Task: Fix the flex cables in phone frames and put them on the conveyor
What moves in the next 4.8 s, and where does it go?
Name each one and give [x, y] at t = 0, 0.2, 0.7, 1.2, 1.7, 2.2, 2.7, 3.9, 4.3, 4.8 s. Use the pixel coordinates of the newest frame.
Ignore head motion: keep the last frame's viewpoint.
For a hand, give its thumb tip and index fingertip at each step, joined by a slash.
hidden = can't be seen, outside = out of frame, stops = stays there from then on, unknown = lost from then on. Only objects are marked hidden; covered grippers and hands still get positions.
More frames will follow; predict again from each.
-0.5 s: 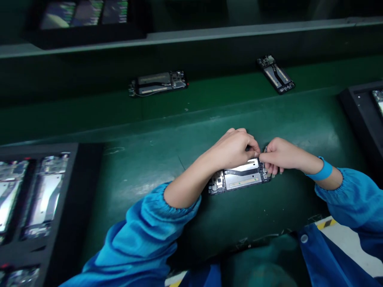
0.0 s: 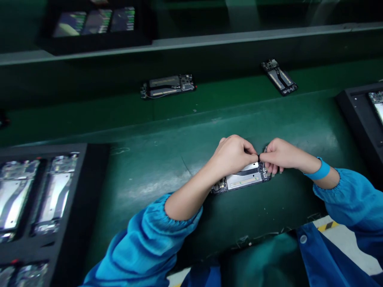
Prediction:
black phone frame with silver plate and flex cable: [241, 175] [243, 175] [265, 161] [268, 162] [263, 84] [265, 70] stops
black phone frame with silver plate and flex cable: [168, 86] [168, 86] [168, 86] [168, 86] [188, 83] [202, 119] [258, 184] [245, 173] stops
left hand: [252, 157]/[257, 161] [252, 160]/[251, 159] [252, 151]/[251, 153] [254, 153]/[253, 157] [170, 80]/[156, 81] [194, 123]/[187, 132] [247, 175]/[245, 152] [263, 169]/[260, 174] [262, 170]/[260, 175] [258, 168]/[258, 175]
right hand: [261, 161]/[266, 170] [266, 153]/[267, 163] [260, 149]/[257, 153] [267, 149]/[262, 155] [269, 96]/[273, 102] [258, 109]/[253, 110] [264, 130]/[264, 138] [270, 175]/[277, 185] [269, 173]/[277, 184] [269, 171]/[274, 182]

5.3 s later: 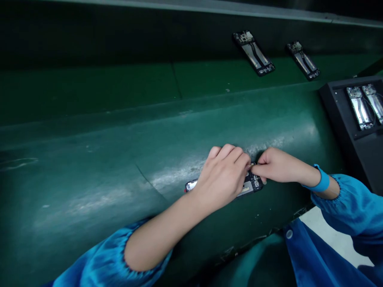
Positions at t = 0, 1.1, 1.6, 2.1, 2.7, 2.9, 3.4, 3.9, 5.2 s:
black phone frame with silver plate and flex cable: [225, 184] [227, 182] [228, 183] [226, 184] [227, 187] [227, 188] [228, 188] [228, 188] [242, 180]
left hand: [247, 164]/[245, 168] [246, 190]/[249, 170] [248, 191]/[248, 170] [248, 193]/[247, 174] [207, 174]/[209, 179] [206, 173]/[208, 180] [208, 174]/[211, 180] [215, 170]/[218, 178] [247, 158]/[248, 162]
right hand: [254, 171]/[265, 182] [256, 168]/[260, 174] [252, 154]/[263, 166] [253, 168]/[261, 179] [253, 171]/[259, 183] [252, 171]/[259, 183] [253, 170]/[259, 182] [252, 169]/[258, 181] [254, 154]/[262, 165]

